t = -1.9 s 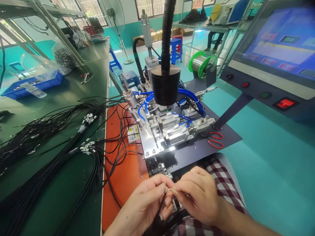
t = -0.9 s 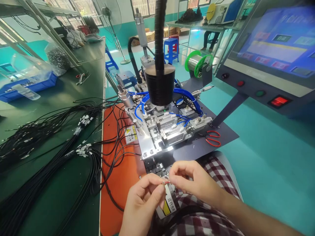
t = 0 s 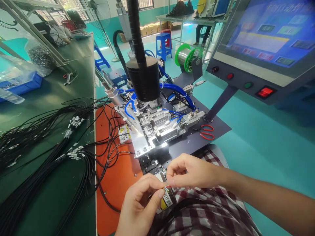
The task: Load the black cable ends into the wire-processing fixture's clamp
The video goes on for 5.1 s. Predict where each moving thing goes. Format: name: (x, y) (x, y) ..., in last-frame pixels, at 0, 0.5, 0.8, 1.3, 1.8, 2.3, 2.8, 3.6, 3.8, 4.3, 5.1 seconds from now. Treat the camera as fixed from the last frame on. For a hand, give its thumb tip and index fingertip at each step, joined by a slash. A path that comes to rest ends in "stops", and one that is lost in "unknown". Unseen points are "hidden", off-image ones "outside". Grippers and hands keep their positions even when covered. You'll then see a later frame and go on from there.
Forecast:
black cable with stripped wire ends: (164, 187) (165, 194) (162, 184) (154, 181) (153, 181) (154, 182) (160, 180) (157, 184) (157, 183) (157, 183) (159, 181)
left hand: (167, 189)/(169, 195) (171, 195)/(169, 202) (164, 178)/(163, 184) (155, 171)/(156, 174) (152, 173)/(154, 180) (155, 171)/(156, 173) (164, 180)/(163, 183) (158, 182)/(158, 186) (157, 180)/(155, 185) (159, 182)/(156, 186) (161, 177)/(157, 184)
right hand: (171, 183)/(175, 190) (167, 186)/(171, 194) (164, 173)/(164, 176) (159, 173)/(162, 181) (160, 173)/(161, 183) (158, 172)/(162, 182) (165, 164)/(164, 169) (155, 177)/(158, 178) (155, 178)/(159, 180) (159, 176)/(163, 180) (163, 167)/(160, 171)

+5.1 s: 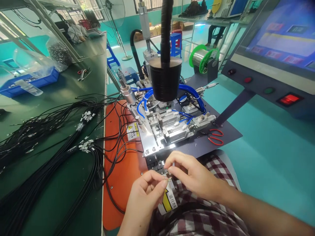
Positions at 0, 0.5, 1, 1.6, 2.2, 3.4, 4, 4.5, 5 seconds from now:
black cable with stripped wire ends: (166, 181) (163, 180) (162, 179) (163, 180) (163, 180) (163, 169) stops
left hand: (169, 177)/(164, 184) (165, 175)/(163, 181) (164, 175)/(162, 181) (165, 176)/(163, 184) (165, 176)/(162, 183) (154, 172)/(163, 168) (152, 171)/(162, 164) stops
right hand: (171, 168)/(168, 172) (166, 178)/(167, 186) (168, 174)/(168, 181) (167, 180)/(169, 185) (165, 177)/(169, 182) (164, 160)/(168, 166) stops

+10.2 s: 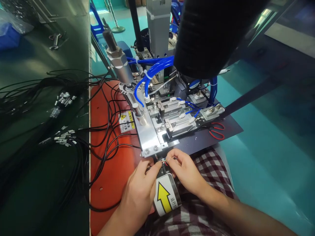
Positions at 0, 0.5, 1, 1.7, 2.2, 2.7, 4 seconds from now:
left hand: (153, 172)/(162, 163) (153, 172)/(162, 163) (153, 173)/(163, 164) (152, 172)/(162, 164) (154, 172)/(162, 163) (154, 172)/(162, 163) (150, 179)/(161, 163)
right hand: (166, 158)/(169, 164) (168, 157)/(168, 163) (170, 155)/(168, 159) (166, 157)/(167, 162) (166, 156)/(169, 162) (168, 166)/(168, 169) (165, 153)/(168, 160)

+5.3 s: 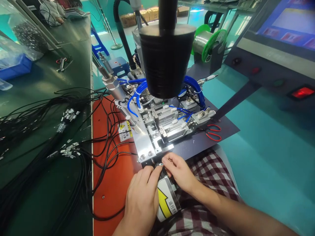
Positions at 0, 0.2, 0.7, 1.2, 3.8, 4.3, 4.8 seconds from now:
black cable with stripped wire ends: hidden hidden hidden hidden hidden (144, 210) (157, 212)
left hand: (152, 180)/(161, 168) (153, 179)/(160, 168) (154, 179)/(161, 167) (145, 199)/(147, 176) outside (111, 226)/(119, 215) (162, 206)/(162, 188)

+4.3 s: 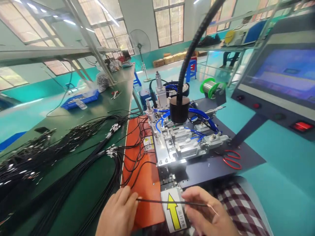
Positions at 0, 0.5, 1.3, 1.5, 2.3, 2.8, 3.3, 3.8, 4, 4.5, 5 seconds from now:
black cable with stripped wire ends: (160, 201) (169, 207) (177, 189) stops
left hand: (138, 203)/(141, 202) (173, 204)/(175, 192) (178, 186)/(181, 192) (177, 185)/(181, 191) (178, 186)/(179, 187) (174, 181)/(174, 192) (176, 183)/(176, 191) stops
right hand: (181, 206)/(178, 201) (176, 199)/(177, 199) (185, 175)/(186, 183) (183, 175)/(183, 182) (179, 184)/(181, 192) (174, 186)/(180, 199) (176, 188)/(179, 197) (179, 188)/(179, 193) (180, 185)/(182, 195) (179, 183)/(180, 191) (176, 184)/(180, 193)

